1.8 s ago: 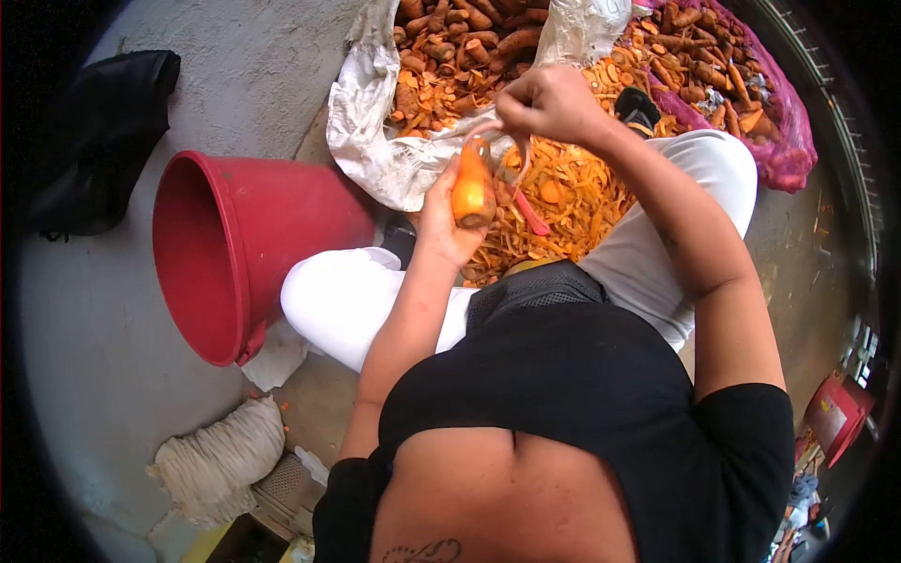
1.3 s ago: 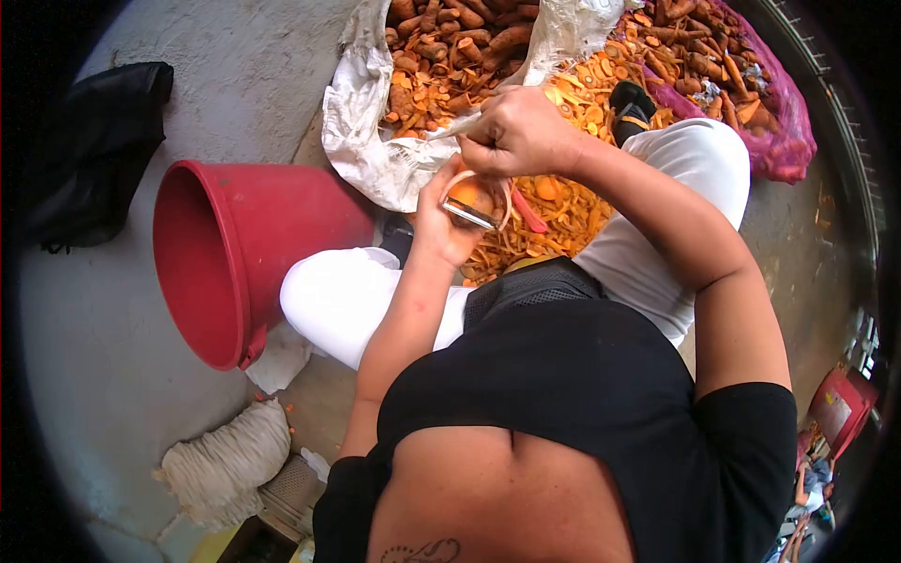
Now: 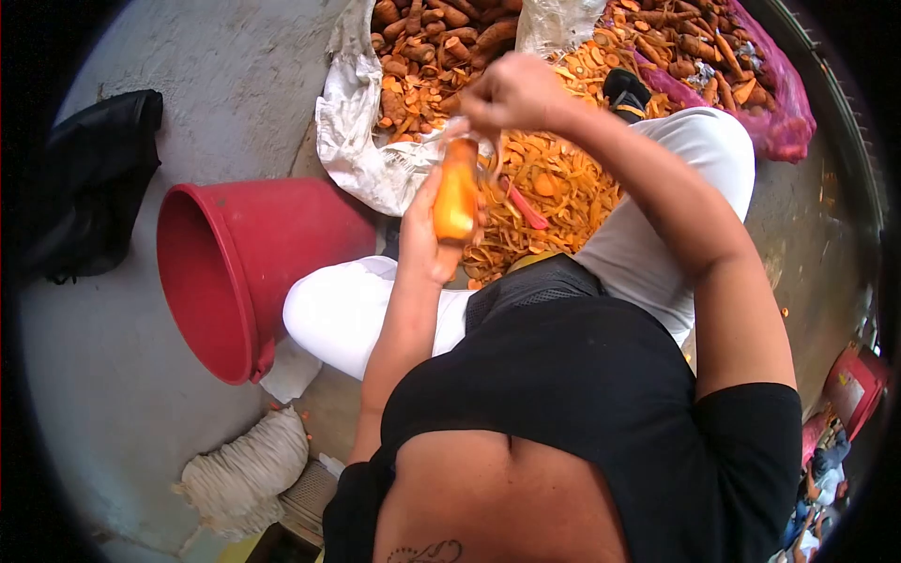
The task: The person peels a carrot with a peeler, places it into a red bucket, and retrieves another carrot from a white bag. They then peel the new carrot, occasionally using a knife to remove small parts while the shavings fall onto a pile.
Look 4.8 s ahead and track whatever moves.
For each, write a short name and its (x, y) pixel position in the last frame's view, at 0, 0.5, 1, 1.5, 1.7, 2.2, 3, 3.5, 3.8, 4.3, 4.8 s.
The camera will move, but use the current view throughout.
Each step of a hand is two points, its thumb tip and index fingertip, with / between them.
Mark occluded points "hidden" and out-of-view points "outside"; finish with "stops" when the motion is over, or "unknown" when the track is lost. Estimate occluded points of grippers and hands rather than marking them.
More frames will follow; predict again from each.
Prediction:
peeled carrot: (456, 193) (450, 195) (451, 197) (447, 194) (448, 196) (445, 200) stops
Y-shaped vegetable peeler: (474, 145) (469, 183) (464, 206) (465, 116) (458, 194) (456, 201) (460, 211) (475, 105) (457, 147) (455, 213) (461, 125)
left hand: (427, 171)/(464, 163) (429, 177)/(459, 170) (422, 171)/(454, 164) (419, 172)/(458, 168) (428, 174)/(451, 167) (424, 175)/(456, 170) (429, 180)/(452, 173) (419, 187)/(459, 177) (418, 184)/(452, 179) (424, 179)/(450, 171) (417, 180)/(458, 172)
right hand: (465, 99)/(481, 105) (460, 135)/(480, 132) (449, 154)/(476, 155) (468, 83)/(483, 94) (448, 141)/(475, 142) (446, 149)/(463, 148) (447, 160)/(468, 157) (481, 70)/(497, 78) (454, 109)/(470, 116) (442, 160)/(473, 161) (463, 87)/(483, 100)

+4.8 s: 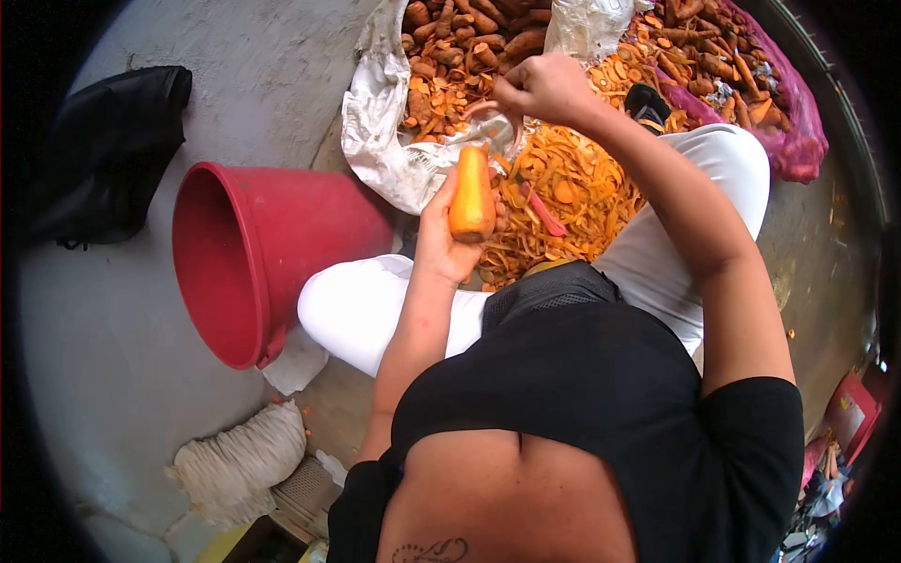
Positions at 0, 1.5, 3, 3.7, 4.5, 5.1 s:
peeled carrot: (472, 196) (475, 207) (476, 202) (478, 207) (456, 192) (445, 178)
Y-shaped vegetable peeler: (493, 124) (482, 208) (492, 201) (537, 122) (532, 199) (556, 187)
left hand: (448, 172)/(488, 169) (455, 174)/(484, 172) (453, 178)/(482, 174) (461, 179)/(503, 173) (438, 171)/(446, 172) (421, 171)/(414, 165)
right hand: (498, 87)/(515, 101) (473, 153)/(506, 157) (488, 148)/(508, 153) (533, 99)/(558, 100) (545, 222)/(553, 215) (551, 211)/(561, 218)

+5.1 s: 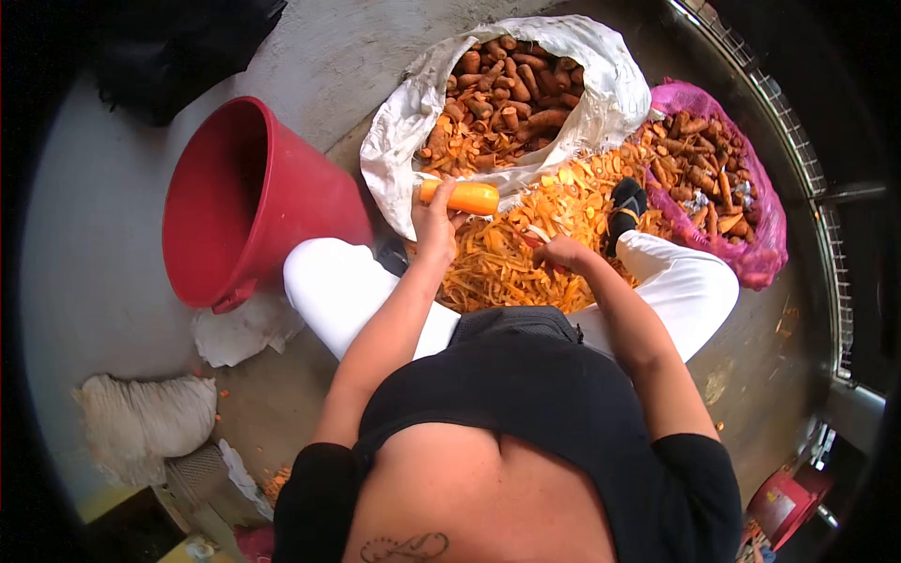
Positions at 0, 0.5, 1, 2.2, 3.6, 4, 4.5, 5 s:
peeled carrot: (462, 196) (500, 210) (501, 215) (478, 213) (472, 219) (474, 221) (477, 222) (450, 216)
Y-shaped vegetable peeler: (539, 238) (544, 250) (552, 210) (539, 249) (526, 238) (526, 239) (526, 240) (553, 233)
red-handled knife: (529, 239) (545, 248) (535, 205) (525, 270) (489, 239) (495, 244) (500, 246) (532, 230)
left hand: (448, 182)/(439, 178) (498, 216)/(485, 195) (506, 241)/(495, 210) (475, 225)/(460, 209) (458, 234)/(455, 215) (473, 235)/(464, 214) (475, 238)/(464, 213) (469, 225)/(455, 207)
right hand: (530, 257)/(535, 266) (545, 201)/(520, 212) (534, 206)/(525, 202) (523, 251)/(528, 251) (511, 248)/(526, 257) (517, 248)/(526, 257) (514, 247)/(530, 259) (546, 240)/(549, 248)

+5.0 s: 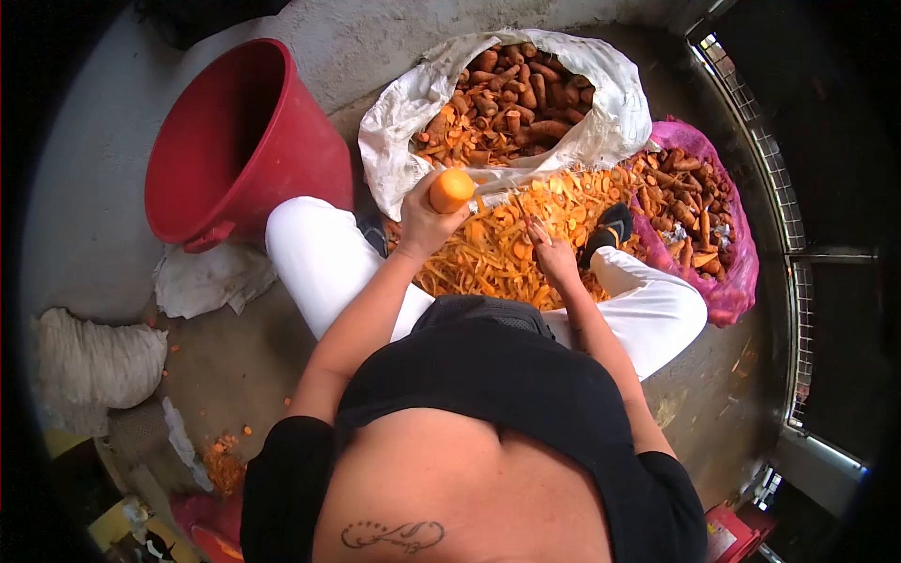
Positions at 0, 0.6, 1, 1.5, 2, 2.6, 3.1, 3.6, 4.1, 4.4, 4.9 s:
peeled carrot: (450, 191) (445, 210) (447, 208) (452, 213) (449, 215) (455, 222) (460, 222) (456, 210) (467, 194) (477, 198) (474, 214)
Y-shaped vegetable peeler: (539, 232) (541, 220) (509, 242) (499, 247) (496, 245) (500, 243) (533, 238) (531, 224) (494, 204) (504, 191) (547, 177)
red-handled knife: (528, 220) (522, 197) (491, 224) (477, 228) (476, 225) (488, 234) (528, 239) (527, 226) (512, 251) stops
left hand: (467, 203)/(458, 184) (464, 220)/(464, 205) (453, 229)/(453, 209) (457, 237)/(458, 220) (457, 237)/(458, 218) (457, 247)/(462, 232) (471, 247)/(469, 230) (463, 194)/(464, 208) (450, 172)/(474, 173) (456, 169)/(492, 186) (472, 187)/(491, 197)
right hand: (532, 238)/(532, 247) (528, 209)/(519, 226) (493, 240)/(497, 235) (485, 245)/(486, 235) (485, 243)/(488, 235) (493, 241)/(496, 235) (530, 242)/(541, 252) (527, 229)/(538, 237) (477, 210)/(480, 196) (490, 211)/(490, 184) (547, 201)/(548, 174)

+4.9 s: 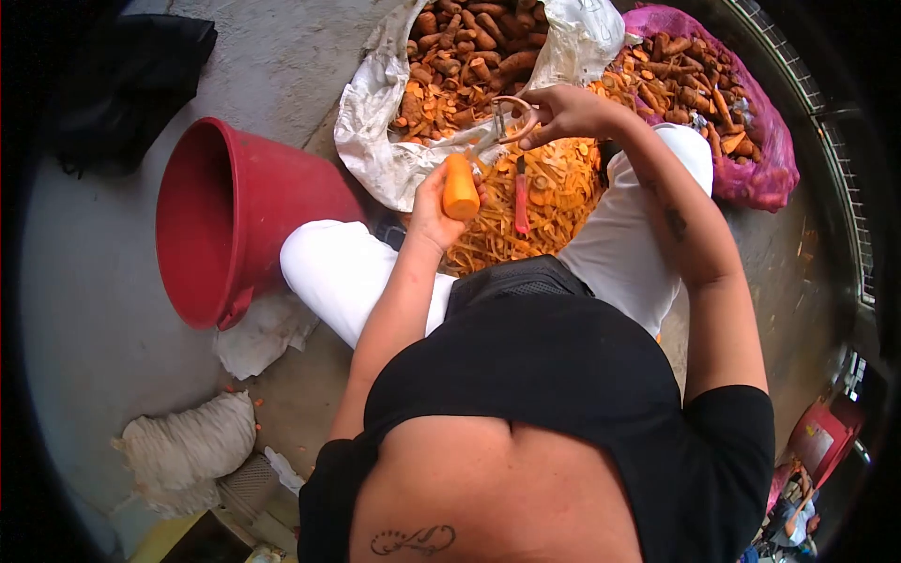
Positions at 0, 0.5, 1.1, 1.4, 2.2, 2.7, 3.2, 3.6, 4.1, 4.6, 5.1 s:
peeled carrot: (459, 187) (480, 185) (487, 182) (481, 176) (498, 185) (484, 186) (487, 181) (480, 194) (476, 182) (484, 189) (343, 164)
Y-shaped vegetable peeler: (512, 120) (495, 173) (495, 153) (521, 106) (534, 121) (503, 182) (526, 124) (490, 189) (507, 137) (524, 116) (502, 116)
left hand: (445, 161)/(469, 163) (462, 156)/(481, 157) (474, 153)/(494, 157) (466, 154)/(493, 160) (489, 162)/(519, 167) (469, 161)/(488, 162) (473, 161)/(499, 167) (460, 165)/(484, 165) (461, 162)/(488, 167) (469, 168)/(500, 174) (343, 156)/(346, 151)
right hand: (520, 147)/(515, 115) (485, 142)/(505, 145) (491, 131)/(508, 136) (532, 79)/(540, 103) (536, 91)/(555, 104) (498, 144)/(515, 151) (529, 89)/(549, 102) (480, 149)/(499, 152) (505, 104)/(521, 116) (531, 92)/(545, 98) (495, 131)/(520, 116)

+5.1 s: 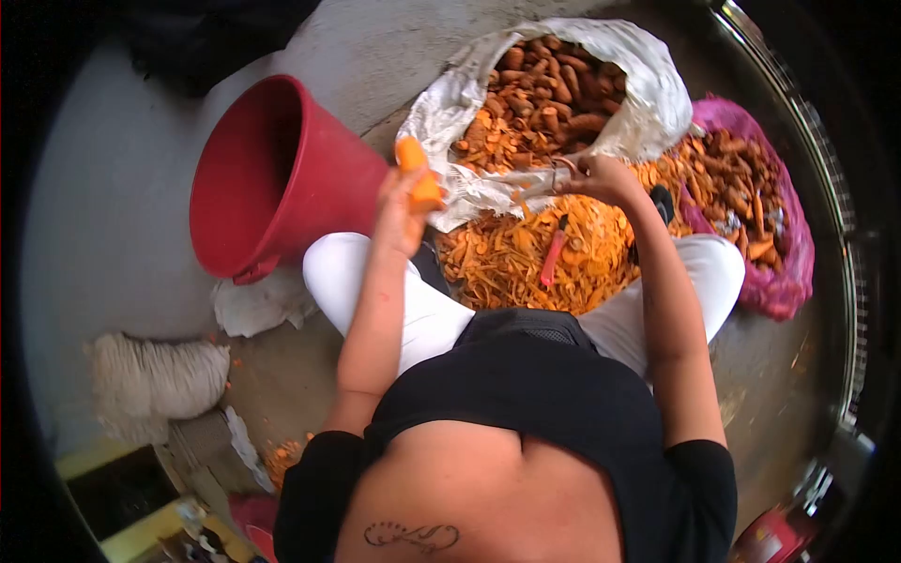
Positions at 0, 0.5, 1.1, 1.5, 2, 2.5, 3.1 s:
Y-shaped vegetable peeler: (566, 175) (561, 188) (555, 179) (553, 154) (558, 141) (540, 107) (536, 92)
large unpeeled carrot: hidden hidden hidden hidden hidden (526, 119) (492, 128)
left hand: (420, 166)/(422, 161) (283, 115)/(269, 110) (458, 132)/(451, 117) (470, 136)/(464, 122) (462, 147)/(459, 134) (460, 135)/(455, 124) (470, 92)/(507, 116)
right hand: (556, 187)/(581, 179) (570, 191)/(579, 185) (568, 181)/(575, 182) (562, 154)/(566, 152) (564, 138)/(554, 125) (530, 107)/(536, 103) (517, 109)/(513, 100)

